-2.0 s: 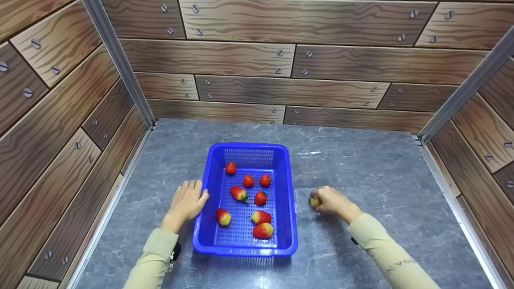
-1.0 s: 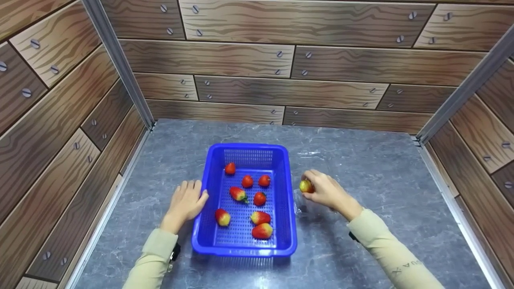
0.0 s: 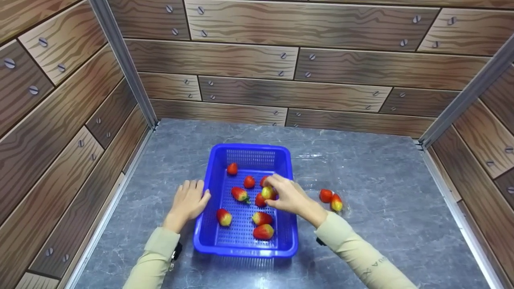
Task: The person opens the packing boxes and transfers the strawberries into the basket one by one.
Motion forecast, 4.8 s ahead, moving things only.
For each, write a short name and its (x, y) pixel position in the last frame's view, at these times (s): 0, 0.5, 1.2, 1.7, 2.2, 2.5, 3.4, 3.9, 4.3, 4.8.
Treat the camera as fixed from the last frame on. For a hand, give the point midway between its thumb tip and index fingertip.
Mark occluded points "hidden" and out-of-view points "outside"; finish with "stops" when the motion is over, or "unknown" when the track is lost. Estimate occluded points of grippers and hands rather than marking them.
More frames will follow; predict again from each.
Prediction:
red and yellow strawberry: (269, 193) (256, 201) (254, 209) stops
round red strawberry: (326, 195) (326, 195) (326, 195) (326, 195) (326, 195) (326, 195) (326, 195) (326, 195) (321, 201) (315, 198)
right hand: (272, 196) (261, 205) (259, 211) (258, 213) (260, 202) (269, 193) (325, 187) (334, 194) (330, 199) (325, 200)

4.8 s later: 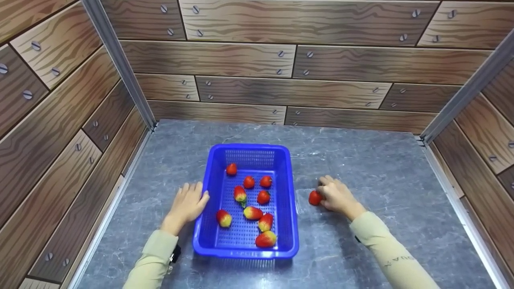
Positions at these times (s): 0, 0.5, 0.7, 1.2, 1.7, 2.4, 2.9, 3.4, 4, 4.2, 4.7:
round red strawberry: (316, 197) (311, 202) (311, 202) (312, 188) (305, 173) (258, 195) (246, 226) (243, 231) (244, 238) stops
right hand: (326, 199) (318, 202) (319, 202) (320, 191) (313, 178) (266, 199) (259, 229) (254, 234) (253, 227) (255, 212) (300, 168)

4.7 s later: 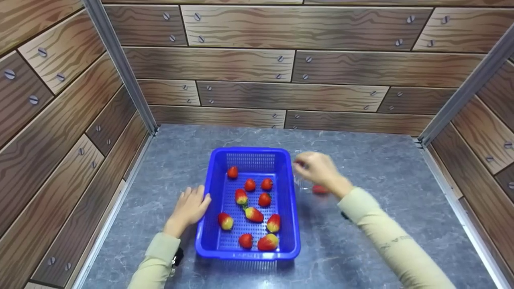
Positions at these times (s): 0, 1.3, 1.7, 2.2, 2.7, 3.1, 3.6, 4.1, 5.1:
long red and yellow strawberry: (320, 189) (323, 191) (328, 199) (329, 199) (333, 186) (331, 173) (298, 163) (258, 168) hidden
right hand: (301, 170) (331, 195) (335, 202) (336, 204) (340, 191) (337, 179) (305, 168) (266, 173) unknown

